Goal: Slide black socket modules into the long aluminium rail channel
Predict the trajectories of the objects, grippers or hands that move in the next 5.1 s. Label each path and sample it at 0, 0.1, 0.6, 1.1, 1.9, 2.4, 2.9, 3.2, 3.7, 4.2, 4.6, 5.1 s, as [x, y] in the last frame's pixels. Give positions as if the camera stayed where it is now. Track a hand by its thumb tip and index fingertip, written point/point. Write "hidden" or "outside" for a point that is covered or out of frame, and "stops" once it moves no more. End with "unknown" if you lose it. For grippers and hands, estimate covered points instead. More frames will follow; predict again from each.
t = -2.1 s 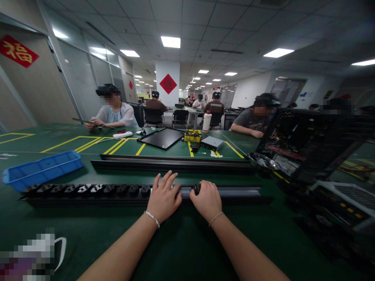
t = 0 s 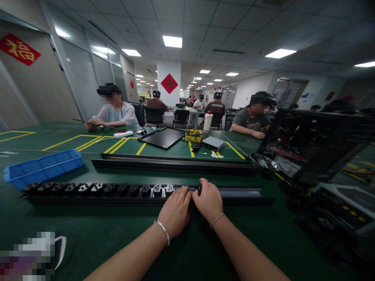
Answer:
left hand: [188, 209]/[193, 194] [187, 209]/[192, 194] [189, 208]/[192, 195] [190, 208]/[191, 195] [189, 207]/[192, 197] [189, 208]/[194, 194] [186, 202]/[191, 203] [185, 203]/[191, 204] [185, 203]/[193, 204] [184, 204]/[193, 205] [183, 204]/[193, 206] [187, 205]/[191, 209]

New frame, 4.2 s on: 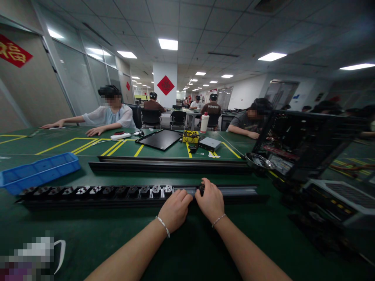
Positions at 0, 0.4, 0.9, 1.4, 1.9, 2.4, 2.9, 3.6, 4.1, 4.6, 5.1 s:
left hand: [183, 204]/[191, 204] [183, 204]/[191, 205] [186, 205]/[190, 208] [187, 204]/[189, 208] [185, 206]/[194, 194] [186, 207]/[195, 195] [186, 207]/[197, 195] stops

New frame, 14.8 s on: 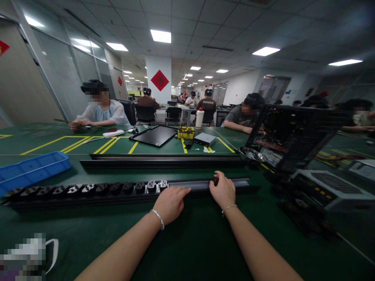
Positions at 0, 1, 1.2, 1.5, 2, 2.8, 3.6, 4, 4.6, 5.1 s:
black socket module: [216, 180] [215, 181] [215, 182] [217, 183] [218, 185] [224, 192] [225, 191] stops
left hand: [181, 199]/[191, 190] [189, 208]/[190, 188] [186, 208]/[190, 189] [185, 207]/[190, 190] [186, 206]/[191, 193] [187, 205]/[191, 199] [193, 211]/[199, 198] [192, 220]/[198, 199] [192, 219]/[199, 198] [196, 224]/[199, 201]
right hand: [213, 182]/[214, 173] [213, 182]/[215, 173] [213, 182]/[215, 173] [213, 183]/[216, 175] [215, 185]/[217, 178] [217, 191]/[221, 181] [220, 192]/[222, 178] [220, 191]/[224, 179] [221, 191]/[224, 182] [223, 191]/[224, 182]

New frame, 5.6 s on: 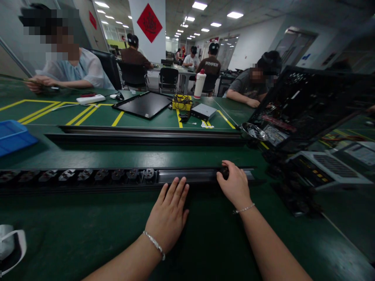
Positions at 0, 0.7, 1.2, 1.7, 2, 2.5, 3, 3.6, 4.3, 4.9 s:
black socket module: [225, 172] [227, 172] [228, 172] [229, 173] [229, 172] [230, 172] [230, 172] [232, 172] stops
left hand: [189, 208]/[190, 186] [190, 209]/[189, 186] [190, 210]/[189, 186] [191, 210]/[191, 187] [191, 210]/[191, 186] [187, 207]/[192, 186] [182, 200]/[191, 182] stops
right hand: [220, 173]/[222, 162] [222, 172]/[223, 162] [223, 172]/[224, 162] [223, 172]/[226, 165] [223, 172]/[225, 165] [224, 172]/[226, 165] [224, 172]/[226, 165] [226, 172]/[226, 165] stops

